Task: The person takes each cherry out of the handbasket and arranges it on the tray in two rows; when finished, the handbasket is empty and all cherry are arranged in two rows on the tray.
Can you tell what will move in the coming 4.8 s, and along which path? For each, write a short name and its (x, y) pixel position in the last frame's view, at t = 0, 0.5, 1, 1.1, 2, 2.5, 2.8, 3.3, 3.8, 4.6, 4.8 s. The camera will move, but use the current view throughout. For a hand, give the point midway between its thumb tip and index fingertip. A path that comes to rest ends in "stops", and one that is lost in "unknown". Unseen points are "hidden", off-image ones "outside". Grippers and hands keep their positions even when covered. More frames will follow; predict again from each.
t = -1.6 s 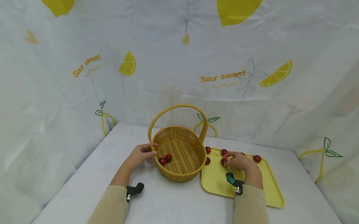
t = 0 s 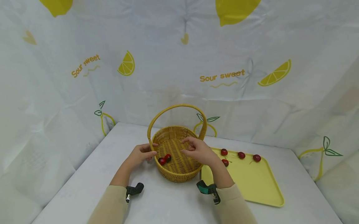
red cherry: (167, 158) (167, 158) (167, 158) (167, 158) (167, 159) (174, 159) (180, 158) (198, 149) (224, 147) (245, 162) (246, 162)
right hand: (184, 149) (174, 157) (173, 162) (173, 162) (172, 161) (179, 163) (185, 161) (204, 154) (229, 150) (251, 165) (252, 165)

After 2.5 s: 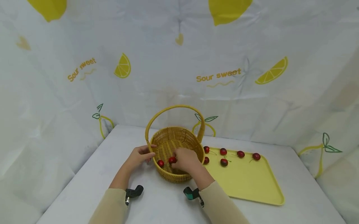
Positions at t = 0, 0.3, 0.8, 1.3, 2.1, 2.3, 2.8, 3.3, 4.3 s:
red cherry: (172, 161) (178, 159) (196, 150) (222, 147) (244, 161) stops
right hand: (178, 164) (183, 162) (202, 154) (227, 150) (250, 164) (252, 164) (252, 166) (249, 155) (201, 144)

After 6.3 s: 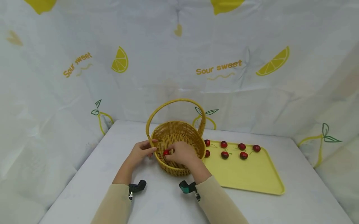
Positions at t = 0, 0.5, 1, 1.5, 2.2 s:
red cherry: (167, 153) (184, 146) (216, 146) (247, 146) (259, 156)
right hand: (170, 155) (188, 148) (220, 146) (252, 146) (266, 157)

